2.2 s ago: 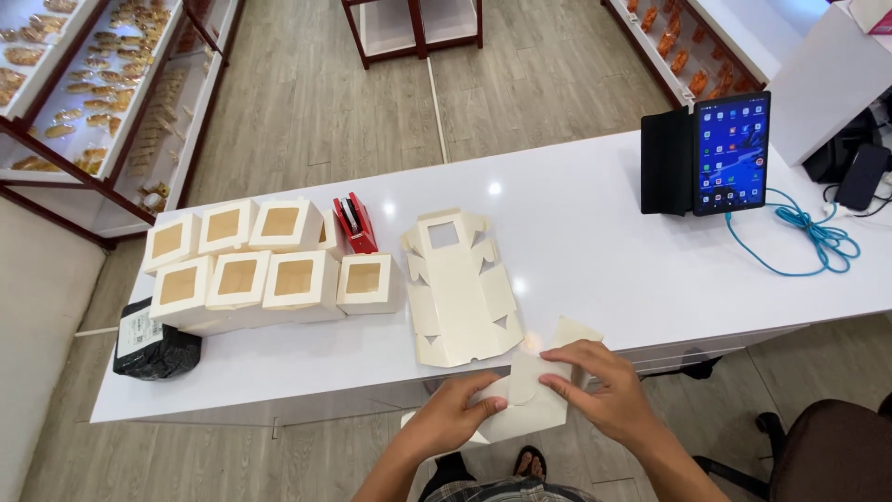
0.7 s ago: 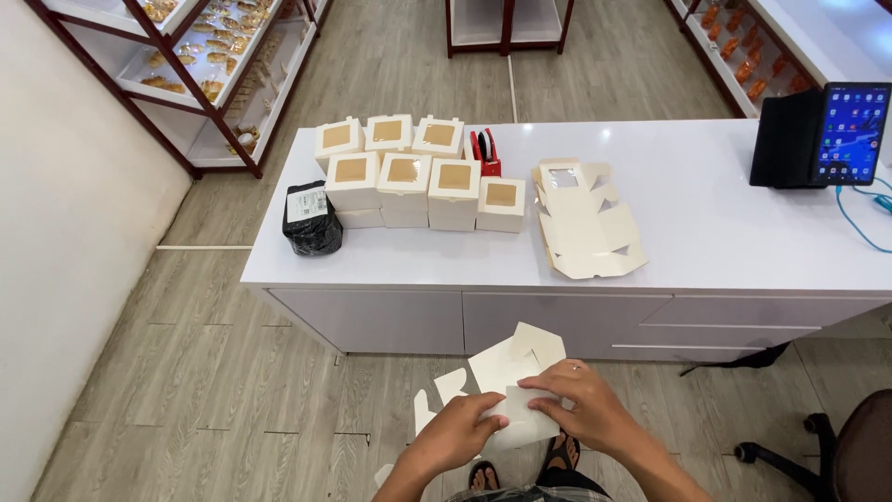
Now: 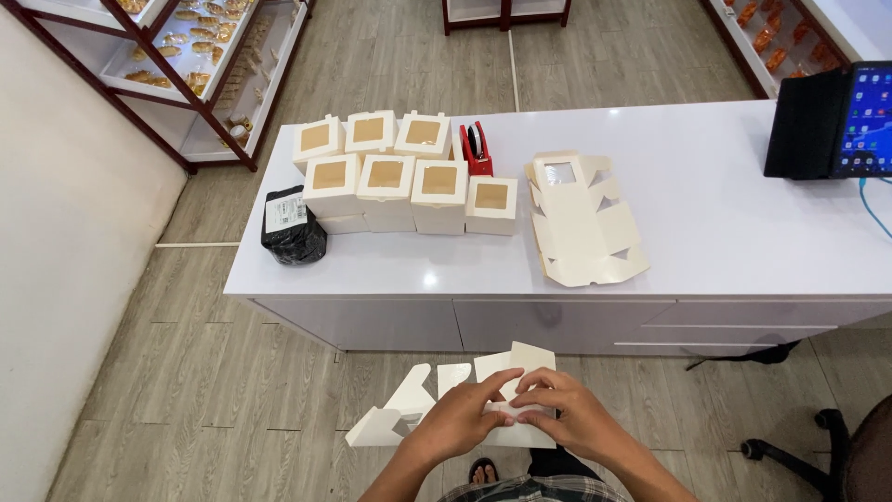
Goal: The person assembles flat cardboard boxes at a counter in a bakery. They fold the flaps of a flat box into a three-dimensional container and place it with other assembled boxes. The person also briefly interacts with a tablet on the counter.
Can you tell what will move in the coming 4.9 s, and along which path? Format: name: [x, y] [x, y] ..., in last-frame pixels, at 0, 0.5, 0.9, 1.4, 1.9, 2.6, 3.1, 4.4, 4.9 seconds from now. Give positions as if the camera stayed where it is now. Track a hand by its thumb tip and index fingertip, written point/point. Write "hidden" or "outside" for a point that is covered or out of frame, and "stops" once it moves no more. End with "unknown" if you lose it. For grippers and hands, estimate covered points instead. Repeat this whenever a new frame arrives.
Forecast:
white cardboard box blank with window lid: [485, 390] [536, 288] [499, 257] [382, 255] [371, 262] [350, 260] [362, 278] [494, 312] [457, 340]
left hand: [509, 416]/[523, 370] [556, 308]/[557, 296] [527, 294]/[535, 290] [378, 229]/[364, 201] [360, 245]/[370, 230] [346, 233]/[354, 227] [370, 247]/[388, 236] [528, 347]/[521, 343] [469, 370]/[463, 357]
right hand: [518, 417]/[509, 409] [574, 302]/[562, 287] [537, 237]/[531, 218] [419, 222]/[397, 223] [415, 213]/[408, 214] [392, 212]/[376, 219] [396, 250]/[387, 244] [582, 306]/[571, 284] [485, 348]/[482, 349]

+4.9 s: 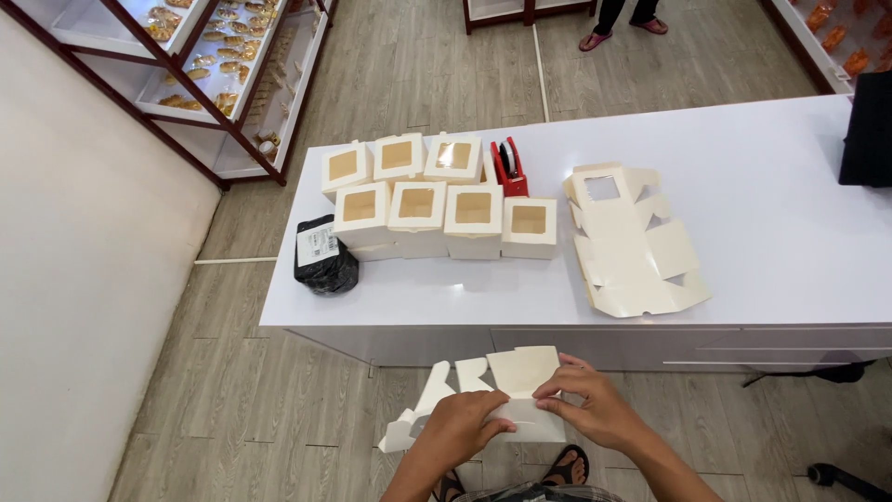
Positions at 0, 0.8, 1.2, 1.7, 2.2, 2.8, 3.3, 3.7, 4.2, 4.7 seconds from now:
white cardboard box blank with window lid: [502, 392] [323, 418] [316, 418] [414, 334] [454, 308] [392, 279] [315, 272] [258, 292] [258, 301] [263, 309]
left hand: [516, 425]/[508, 407] [313, 456]/[309, 453] [291, 442]/[286, 440] [382, 338]/[379, 334] [438, 310]/[441, 310] [338, 248]/[330, 277] [275, 267]/[295, 274] [283, 270]/[292, 264] [262, 268]/[267, 266] [257, 268]/[265, 268]
right hand: [534, 404]/[530, 404] [371, 414]/[374, 408] [369, 385]/[370, 371] [460, 325]/[465, 302] [478, 291]/[471, 270] [453, 282]/[448, 277] [363, 252]/[362, 258] [274, 260]/[271, 268] [283, 256]/[286, 262] [305, 253]/[299, 252]

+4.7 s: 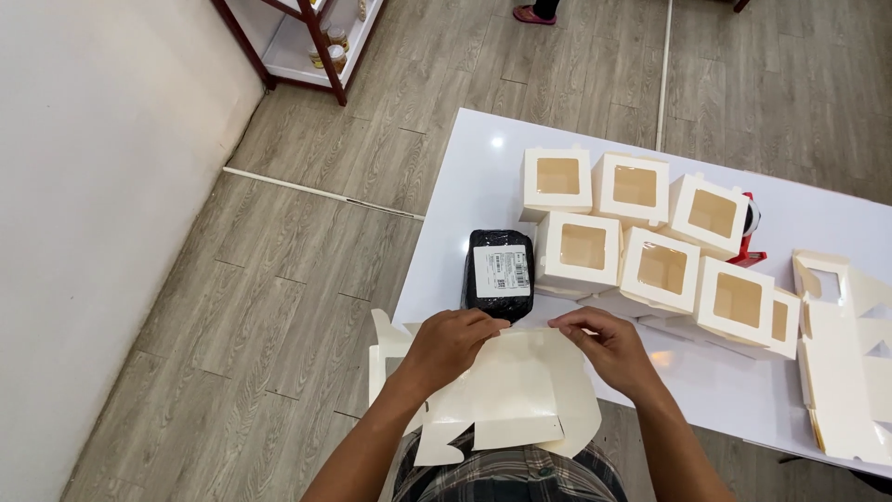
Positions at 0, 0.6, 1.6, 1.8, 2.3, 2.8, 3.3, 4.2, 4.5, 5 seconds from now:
white cardboard box blank with window lid: [502, 393] [524, 404] [798, 480] [796, 491] outside outside outside outside outside outside
left hand: [496, 332]/[503, 331] [534, 357]/[537, 356] [747, 454]/[755, 452] [748, 477]/[748, 472] [683, 470]/[695, 465] outside outside outside outside outside
right hand: [565, 329]/[554, 323] [569, 354]/[557, 356] outside/[872, 454] outside/[863, 453] [762, 494]/[723, 482] outside outside outside outside outside

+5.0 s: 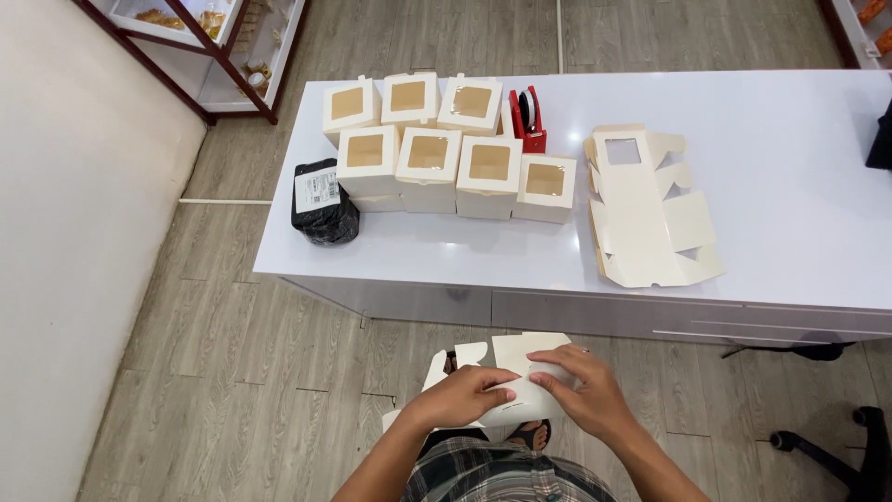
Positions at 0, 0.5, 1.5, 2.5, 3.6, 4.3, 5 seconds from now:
white cardboard box blank with window lid: [513, 382] [450, 295] [521, 213] [523, 250] [514, 349] [828, 363] [880, 274]
left hand: [514, 392]/[524, 394] [453, 312]/[466, 312] [525, 232]/[531, 225] [524, 263]/[529, 256] [516, 368]/[519, 331] [784, 370]/[786, 359] [869, 267]/[874, 263]
right hand: [532, 378]/[526, 359] [472, 311]/[469, 293] [545, 217]/[537, 208] [531, 247]/[523, 230] [538, 369]/[532, 353] [865, 410]/[845, 388] outside

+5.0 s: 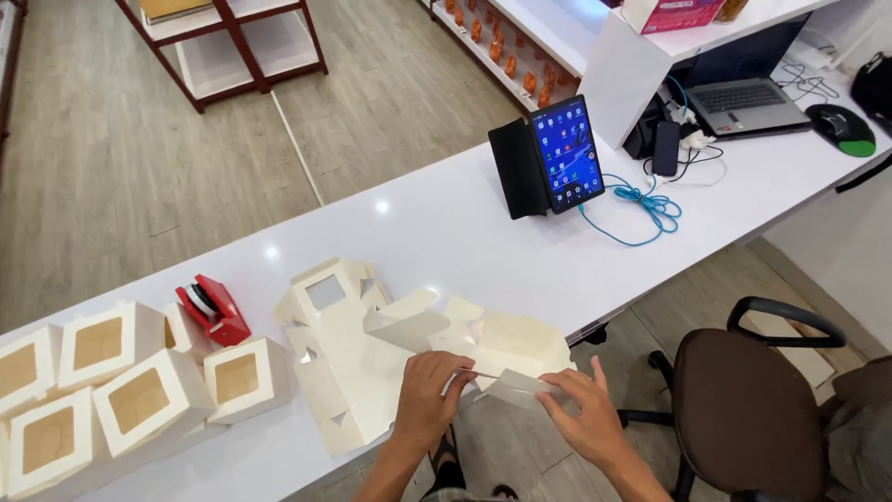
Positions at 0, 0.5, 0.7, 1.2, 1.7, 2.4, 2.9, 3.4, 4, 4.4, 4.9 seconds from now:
white cardboard box blank with window lid: [495, 356] [441, 290] [419, 298] [439, 271] [490, 244] [465, 280] [395, 326] [354, 331] [297, 321] [407, 273] [490, 299]
left hand: [472, 367]/[474, 361] [439, 325]/[437, 303] [427, 326]/[412, 296] [455, 301]/[445, 266] [509, 267]/[490, 240] [485, 291]/[463, 263] [415, 345]/[399, 316] [375, 355]/[357, 356] [326, 348]/[324, 346] [426, 302]/[421, 304] [525, 313]/[520, 327]
right hand: [537, 389]/[536, 378] [476, 341]/[476, 337] [453, 333]/[455, 322] [461, 296]/[460, 293] [511, 257]/[507, 261] [479, 283]/[473, 285] [403, 338]/[402, 331] [208, 166]/[193, 152] [388, 266]/[381, 262] [449, 305]/[446, 273] [531, 318]/[515, 298]

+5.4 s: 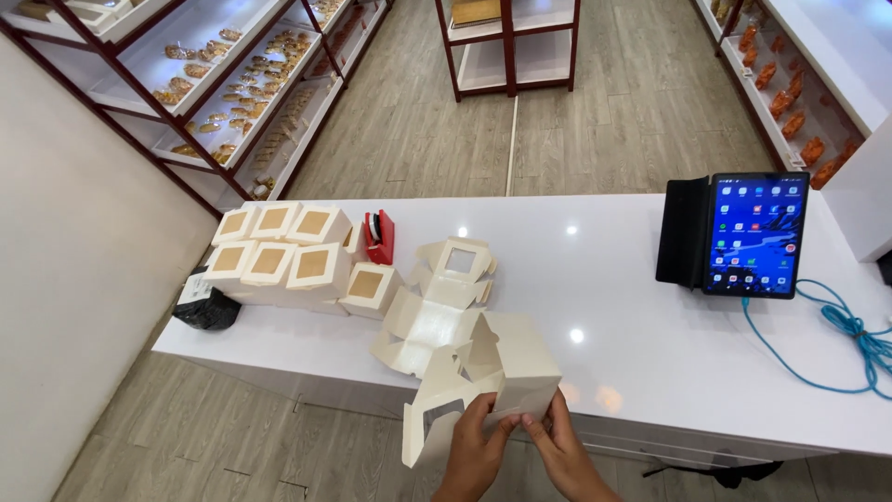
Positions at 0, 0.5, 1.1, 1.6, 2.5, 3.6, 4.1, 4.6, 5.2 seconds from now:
white cardboard box blank with window lid: [495, 374] outside outside outside [241, 340] [199, 334] [175, 327] [190, 330] [266, 354]
left hand: [513, 412]/[510, 402] outside outside outside [236, 351]/[240, 351] [188, 369]/[203, 310] [138, 352]/[173, 309] [128, 354]/[167, 310] [214, 380]/[216, 325]
right hand: [528, 414]/[533, 378] outside outside outside/[167, 470] [256, 351]/[257, 350] [210, 319]/[213, 314] [202, 306]/[217, 306] [237, 297]/[244, 309] [307, 324]/[309, 332]

